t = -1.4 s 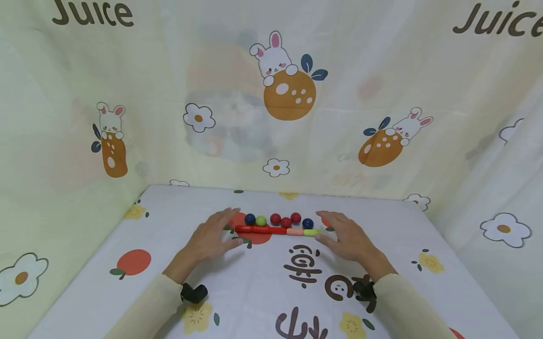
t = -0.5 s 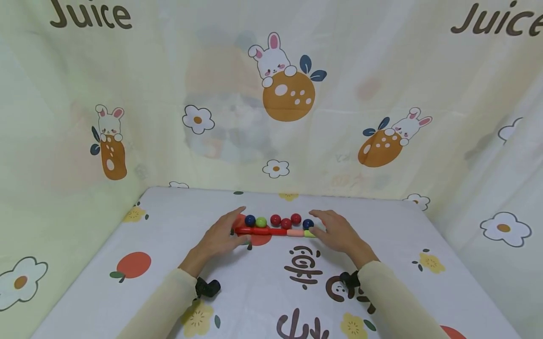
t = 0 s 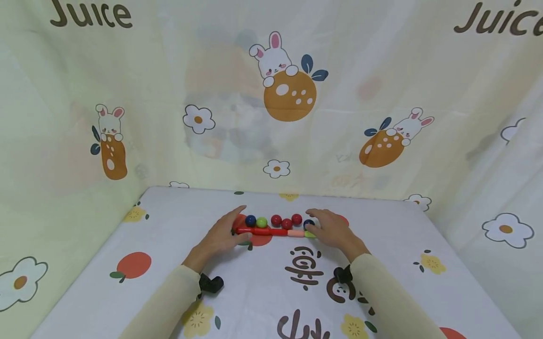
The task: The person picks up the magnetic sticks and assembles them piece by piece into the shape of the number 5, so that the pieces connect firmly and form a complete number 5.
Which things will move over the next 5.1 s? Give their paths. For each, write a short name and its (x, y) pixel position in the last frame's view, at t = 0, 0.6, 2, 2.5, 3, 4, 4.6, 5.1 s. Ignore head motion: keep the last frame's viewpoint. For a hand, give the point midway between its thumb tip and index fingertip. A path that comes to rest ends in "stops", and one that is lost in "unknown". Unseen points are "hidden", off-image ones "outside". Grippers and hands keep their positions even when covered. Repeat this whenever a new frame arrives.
blue magnetic ball: (309, 224) (308, 224) (309, 220) (306, 221) (299, 226) (297, 242) (292, 248) (292, 250)
left hand: (258, 219) (262, 219) (252, 229) stops
right hand: (314, 218) (313, 221) (313, 216) (309, 219) (305, 223) (302, 238) (297, 243) (297, 243)

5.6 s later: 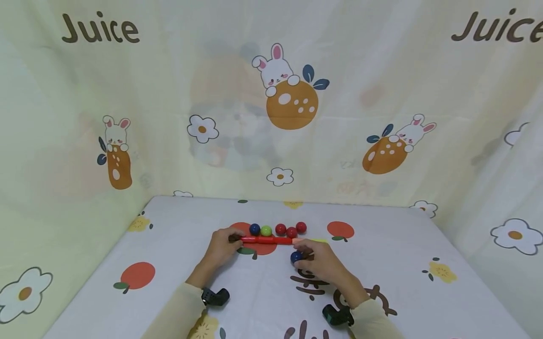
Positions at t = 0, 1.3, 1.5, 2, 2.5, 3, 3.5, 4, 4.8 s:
right hand: (301, 251) (303, 252) (303, 251) (308, 246) (314, 241) (320, 237) (321, 236) (323, 238) (318, 240)

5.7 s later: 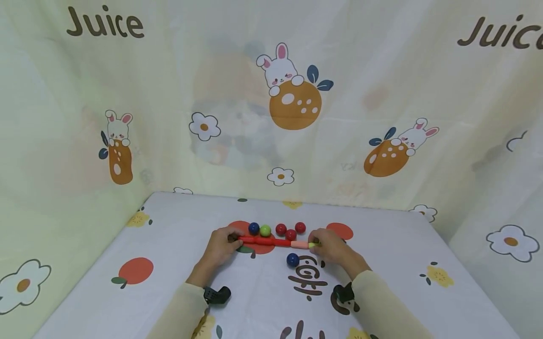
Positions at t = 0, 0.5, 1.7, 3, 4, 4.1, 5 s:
light green magnetic stick: (314, 246) (314, 245) (319, 239) (295, 237) (281, 245) (280, 247) (278, 254)
right hand: (316, 246) (317, 246) (325, 239) (301, 236) (289, 245) (288, 246) (285, 253)

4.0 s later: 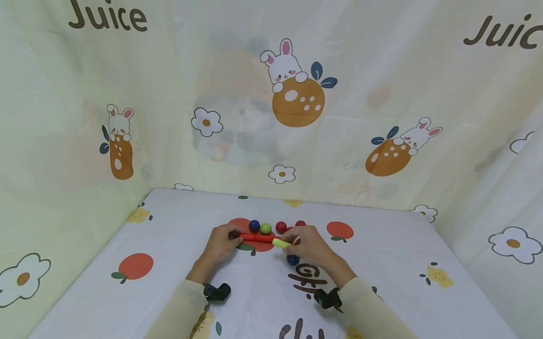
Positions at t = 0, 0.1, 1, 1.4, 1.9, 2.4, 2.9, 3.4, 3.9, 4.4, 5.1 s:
light green magnetic stick: (282, 243) (281, 245) (278, 252) (278, 255) stops
right hand: (290, 243) (289, 244) (286, 251) (286, 254) (287, 255) (286, 255) (285, 256) (286, 256) (286, 255) (288, 249) (306, 220)

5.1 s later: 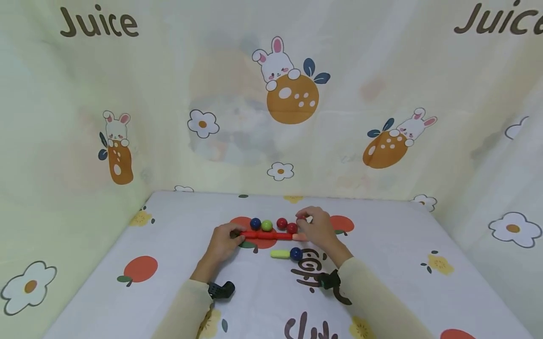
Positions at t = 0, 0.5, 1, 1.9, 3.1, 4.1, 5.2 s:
red magnetic ball: (301, 222) (301, 222) (302, 222) (306, 223) (308, 221) (297, 214) (278, 224)
right hand: (305, 216) (307, 214) (305, 221) (308, 224) (311, 219) (301, 213) (282, 223)

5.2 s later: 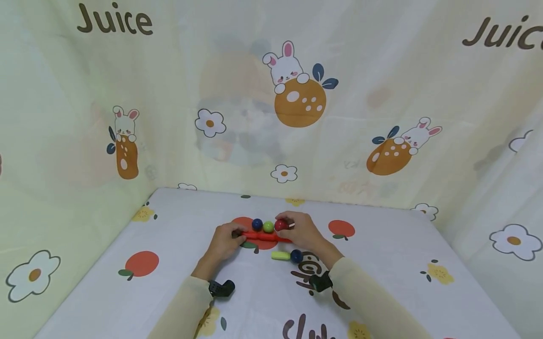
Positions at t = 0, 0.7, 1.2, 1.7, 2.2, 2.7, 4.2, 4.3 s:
red magnetic ball: (281, 225) (272, 236) (270, 241) (267, 246) (266, 252) stops
right hand: (285, 224) (277, 236) (275, 241) (273, 246) (272, 251) (275, 250) (282, 242) (284, 240)

